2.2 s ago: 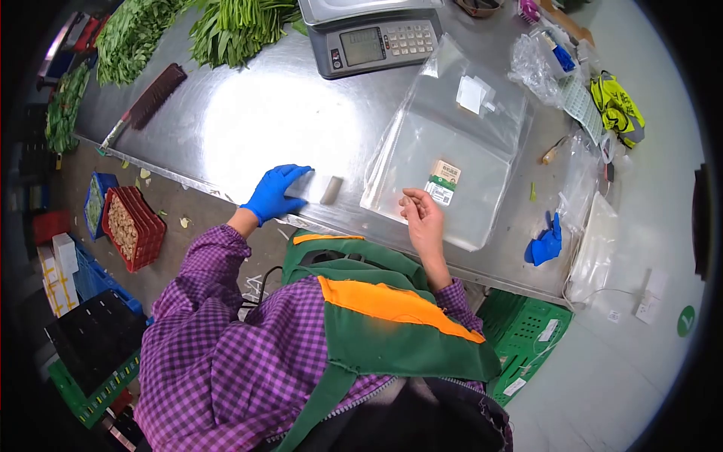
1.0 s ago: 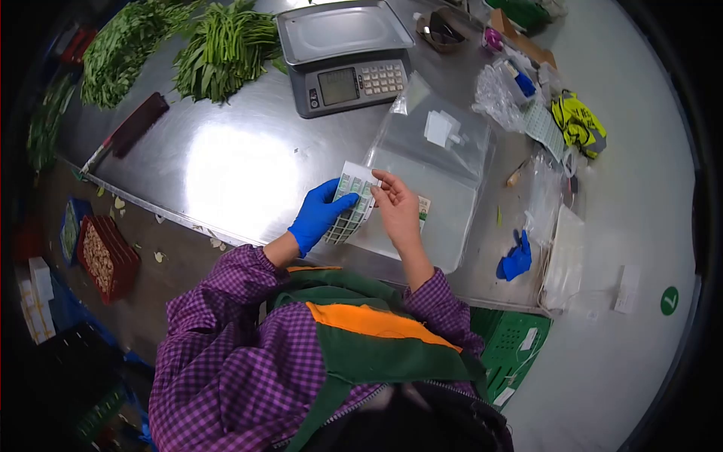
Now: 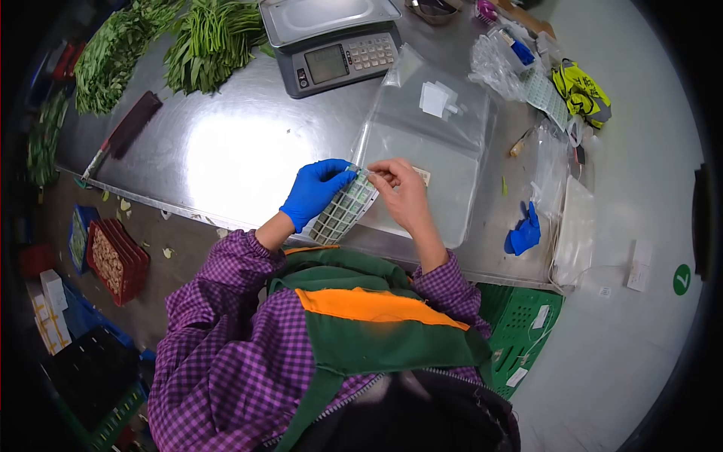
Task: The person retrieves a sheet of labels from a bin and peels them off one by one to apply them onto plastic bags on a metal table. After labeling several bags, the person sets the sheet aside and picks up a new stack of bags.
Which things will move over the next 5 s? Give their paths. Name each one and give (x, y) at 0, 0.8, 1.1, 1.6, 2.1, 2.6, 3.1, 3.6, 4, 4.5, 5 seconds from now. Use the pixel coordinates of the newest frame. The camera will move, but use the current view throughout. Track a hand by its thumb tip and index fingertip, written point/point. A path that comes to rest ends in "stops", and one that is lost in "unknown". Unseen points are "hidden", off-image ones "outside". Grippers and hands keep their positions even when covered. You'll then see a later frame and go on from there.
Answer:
sheet of small green labels: (345, 207) (357, 210) (345, 221) (366, 218) (361, 175) (367, 174) (366, 170) (351, 169) (283, 160) (274, 153) (281, 128)
small green sticker: hidden (397, 136) (408, 138) (402, 145) (407, 140) (413, 148) (415, 152) (431, 152) (467, 177) (463, 208) (460, 189)
left hand: (348, 175)/(350, 168) (362, 194)/(363, 186) (363, 192)/(365, 191) (371, 183)/(372, 180) (372, 188)/(378, 181) (372, 188)/(379, 180) (372, 189)/(379, 180) (361, 187)/(366, 180) (284, 137)/(281, 131) (263, 152)/(252, 125) (250, 143)/(239, 120)
right hand: (372, 174)/(376, 168) (387, 178)/(400, 143) (396, 177)/(411, 145) (393, 182)/(406, 151) (392, 182)/(408, 148) (394, 180)/(412, 155) (397, 177)/(414, 157) (413, 174)/(429, 158) (460, 194)/(463, 183) (427, 224)/(464, 208) (447, 208)/(464, 196)

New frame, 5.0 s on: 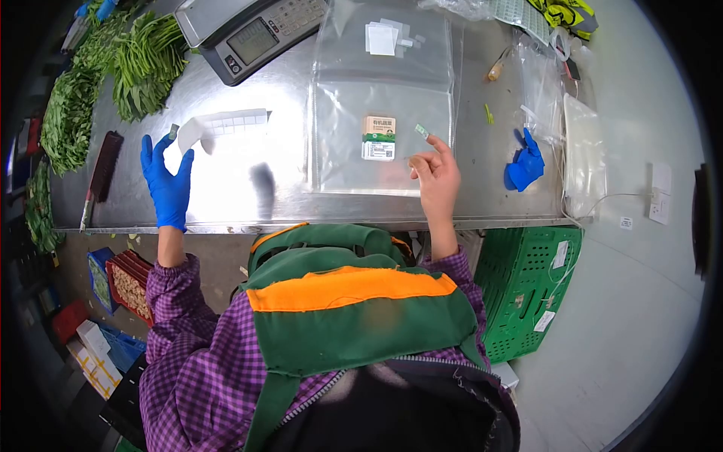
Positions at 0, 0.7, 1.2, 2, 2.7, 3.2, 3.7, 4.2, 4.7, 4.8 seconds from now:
clear plastic bag with label: (382, 137) (382, 137) (382, 137) (382, 137) (381, 137) (381, 123) (383, 51) hidden hidden hidden
clear plastic bag with label: hidden hidden hidden hidden hidden hidden (383, 136) (388, 42) stops
small green sticker: (421, 131) (420, 115) (409, 105) (404, 141) (446, 123) (490, 123) (428, 118) (452, 146) (438, 149) (428, 151)
left hand: (187, 152)/(169, 136) (290, 158)/(278, 131) (334, 169)/(336, 153) (352, 199)/(355, 184) (337, 162)/(335, 130) (345, 122)/(344, 125) (349, 164)/(349, 144) (356, 67)/(345, 34) (349, 137)/(353, 134) (349, 161)/(350, 152)
right hand: (411, 157)/(429, 138) (418, 141)/(425, 120) (409, 140)/(414, 111) (381, 182)/(398, 151) (420, 149)/(444, 131) (461, 141)/(489, 131) (408, 143)/(428, 122) (446, 155)/(457, 149) (439, 155)/(441, 153) (434, 158)/(435, 156)

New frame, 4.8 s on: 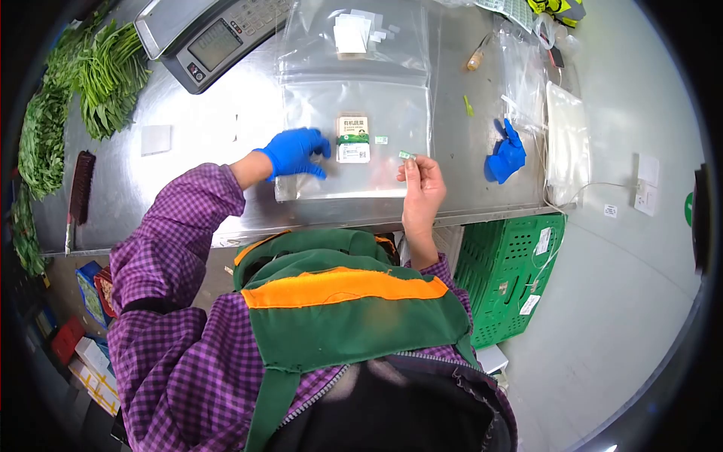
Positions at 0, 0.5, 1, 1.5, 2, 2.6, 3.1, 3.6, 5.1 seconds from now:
sheet of small green labels: (190, 136) (190, 136) (190, 136) (190, 136) (190, 136) (207, 123) (289, 184) (295, 177) (276, 197)
clear plastic bag with label: (354, 139) (352, 123) (360, 64) (350, 36) hidden hidden hidden hidden hidden
clear plastic bag with label: hidden hidden (351, 141) (354, 132) (350, 33) stops
small green sticker: (404, 155) (389, 144) (381, 146) (379, 138) hidden hidden hidden hidden hidden
left hand: (322, 166)/(323, 157) (332, 96)/(333, 85) (285, 6)/outside (326, 158)/(327, 154) (177, 70)/(168, 60) (188, 133)/(181, 118) (251, 181)/(250, 139) (290, 166)/(281, 126) (268, 165)/(265, 154)
right hand: (411, 163)/(412, 159) (391, 150)/(392, 151) (386, 150)/(388, 151) (403, 140)/(412, 132) (366, 94)/(380, 68) (332, 121)/(332, 108) (305, 171)/(292, 162) (313, 162)/(316, 134) (380, 129)/(387, 116)

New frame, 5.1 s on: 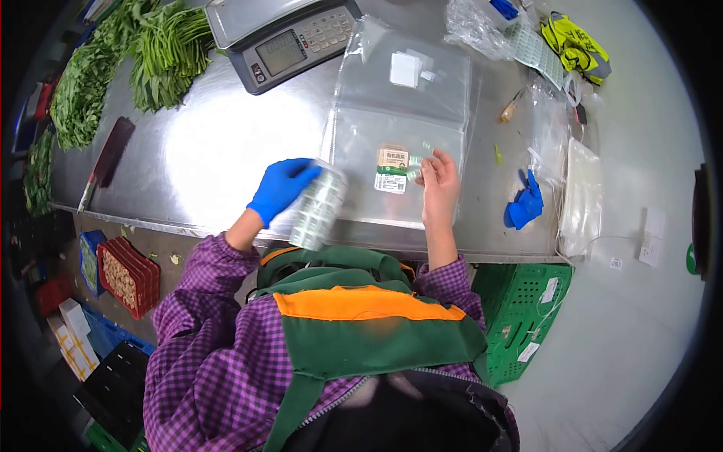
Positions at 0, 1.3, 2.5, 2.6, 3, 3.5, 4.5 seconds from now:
sheet of small green labels: (317, 206) (279, 141) (279, 141) (279, 141) (279, 141) (279, 141) (318, 183)
clear plastic bag with label: hidden (395, 164) (408, 123) (411, 88) (406, 71) hidden hidden
clear plastic bag with label: hidden hidden (390, 166) (390, 166) (390, 170) (401, 79) (402, 72)
left hand: (319, 174)/(316, 164) (369, 156)/(367, 141) (391, 94)/(391, 96) (376, 40)/(376, 39) (359, 191)/(364, 180) (310, 34)/(311, 28) (317, 170)/(321, 130)
right hand: (423, 162)/(430, 151) (421, 171)/(434, 164) (423, 185)/(429, 175) (421, 177)/(429, 167) (427, 175)/(434, 162) (414, 184)/(417, 172) (342, 164)/(343, 149)

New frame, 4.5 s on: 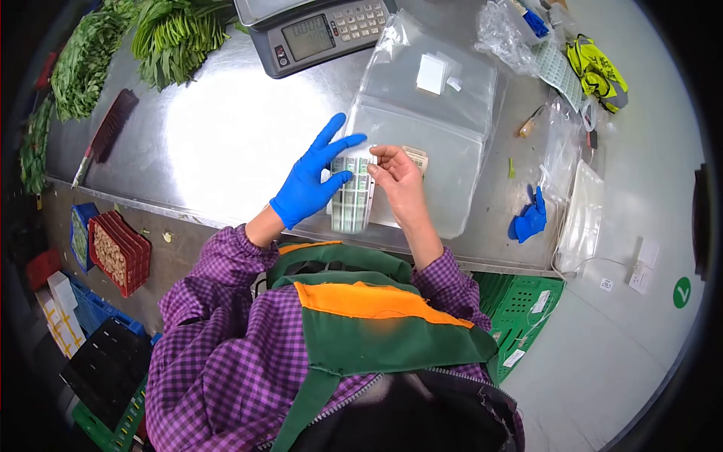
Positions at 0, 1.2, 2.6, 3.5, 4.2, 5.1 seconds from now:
sheet of small green labels: (352, 190) (348, 211) (253, 132) (253, 132) hidden (337, 176)
clear plastic bag with label: (418, 169) (418, 169) (430, 114) hidden hidden hidden
clear plastic bag with label: hidden hidden (414, 177) (456, 95) hidden hidden
clear plastic bag with label: hidden hidden hidden (410, 176) (436, 82) (431, 76)
left hand: (345, 172)/(356, 131) (359, 175)/(357, 179) (378, 75)/(379, 75) (386, 47)/(388, 37) (349, 35)/(353, 34) (338, 188)/(315, 140)
right hand: (371, 167)/(372, 151) (388, 171)/(395, 149) (449, 194)/(450, 187) (436, 179)/(446, 169) (451, 190)/(455, 181) (360, 178)/(370, 153)

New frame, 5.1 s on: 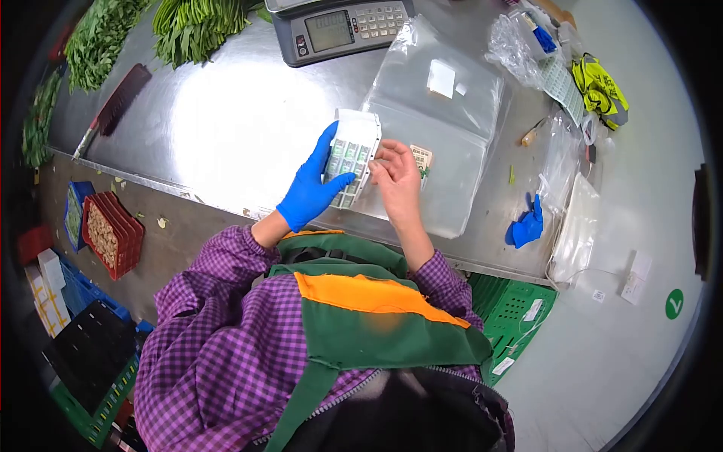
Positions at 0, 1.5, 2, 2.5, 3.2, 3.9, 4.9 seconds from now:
sheet of small green labels: (351, 158) (344, 199) (325, 172) (300, 114) hidden hidden (360, 83)
clear plastic bag with label: (420, 169) (420, 169) (420, 169) (420, 169) (473, 90) hidden hidden
clear plastic bag with label: hidden hidden hidden hidden (419, 171) (463, 92) hidden
left hand: (349, 172)/(332, 124) (348, 168)/(349, 171) (326, 158)/(322, 154) (362, 169)/(364, 163) (402, 38)/(405, 34) (419, 54)/(422, 55) (376, 47)/(374, 39)
right hand: (371, 165)/(383, 142) (378, 188)/(377, 178) (437, 175)/(448, 165) (443, 180)/(453, 187) (446, 180)/(454, 176) (457, 182)/(467, 172) (450, 197)/(459, 186)

